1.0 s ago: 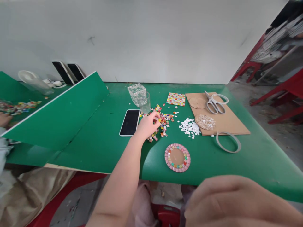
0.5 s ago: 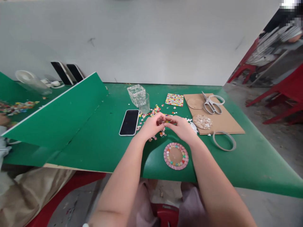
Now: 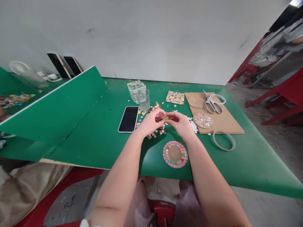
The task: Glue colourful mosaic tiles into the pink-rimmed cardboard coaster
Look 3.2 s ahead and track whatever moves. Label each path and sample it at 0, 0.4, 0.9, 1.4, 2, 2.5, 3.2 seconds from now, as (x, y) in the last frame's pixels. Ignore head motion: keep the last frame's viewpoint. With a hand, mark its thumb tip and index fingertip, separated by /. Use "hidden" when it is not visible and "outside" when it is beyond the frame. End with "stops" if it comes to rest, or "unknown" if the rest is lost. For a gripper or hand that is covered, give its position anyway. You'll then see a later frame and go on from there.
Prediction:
small yellow mosaic tile: (166, 118) (166, 118) hidden hidden hidden (174, 124) (173, 128)
left hand: (165, 122)/(165, 117) (166, 121)/(166, 118) (158, 121)/(159, 122) (161, 122)/(165, 119) (173, 126)/(175, 125) (174, 126)/(174, 123) (172, 130)/(172, 131)
right hand: (166, 121)/(164, 116) (166, 120)/(164, 113) (169, 118)/(166, 113) (170, 124)/(167, 119) (174, 126)/(172, 124) (176, 125)/(172, 122) (176, 129)/(175, 128)

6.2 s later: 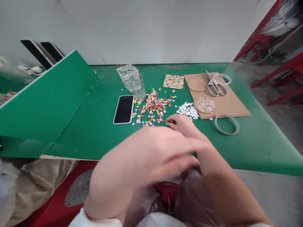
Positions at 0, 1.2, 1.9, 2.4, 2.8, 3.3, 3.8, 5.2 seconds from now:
right hand: (169, 123)/(165, 122) (168, 117)/(167, 118) (167, 119)/(166, 120) stops

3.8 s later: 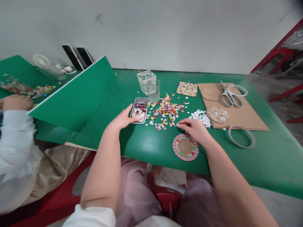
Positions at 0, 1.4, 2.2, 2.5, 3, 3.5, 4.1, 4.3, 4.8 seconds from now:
left hand: (139, 118)/(132, 104) (178, 127)/(179, 127) (175, 132)/(177, 133) (171, 130)/(175, 134) (173, 125)/(175, 128) (148, 108)/(135, 96) (150, 105)/(136, 93) (173, 113)/(172, 102) (182, 120)/(183, 118)
right hand: (178, 125)/(178, 126) (179, 125)/(177, 126) (181, 123)/(179, 123) (181, 123)/(179, 123) (179, 124)/(179, 126) (178, 125)/(178, 128) (177, 125)/(178, 128) (179, 123)/(179, 126) (188, 115)/(184, 121)

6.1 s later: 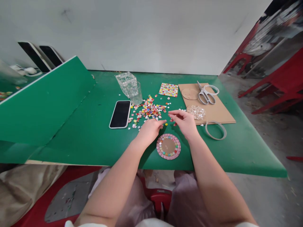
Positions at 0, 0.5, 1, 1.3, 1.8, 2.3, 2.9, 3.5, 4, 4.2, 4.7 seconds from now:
left hand: (161, 126)/(168, 121) (162, 126)/(168, 121) (161, 126)/(167, 122) (162, 124)/(167, 120) (163, 121)/(166, 113) stops

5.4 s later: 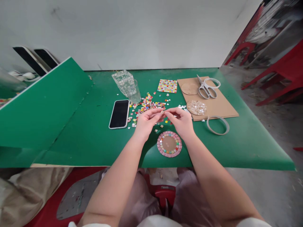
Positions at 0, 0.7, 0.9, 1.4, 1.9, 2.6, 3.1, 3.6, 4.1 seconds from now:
thin white tape roll: (218, 125) (218, 125) (218, 125) (218, 125) (218, 125) (230, 99) (183, 114) (182, 119) (180, 120)
small beige mosaic tile: (164, 112) (163, 112) (163, 113) (163, 113) (163, 112) (153, 114) (160, 113) (164, 117) (163, 117)
left hand: (163, 114)/(163, 110) (164, 114)/(163, 110) (164, 115)/(164, 110) (163, 114)/(162, 111) (163, 113)/(162, 109) (155, 115)/(153, 110) (162, 118)/(160, 107) (170, 121)/(165, 114) (171, 125)/(163, 116)
right hand: (166, 113)/(165, 113) (165, 113)/(164, 112) (164, 113)/(164, 112) (164, 114)/(164, 113) (181, 109)/(179, 108) (236, 106)/(239, 92) (196, 107)/(192, 94) (181, 112)/(180, 111) (179, 114)/(178, 102)

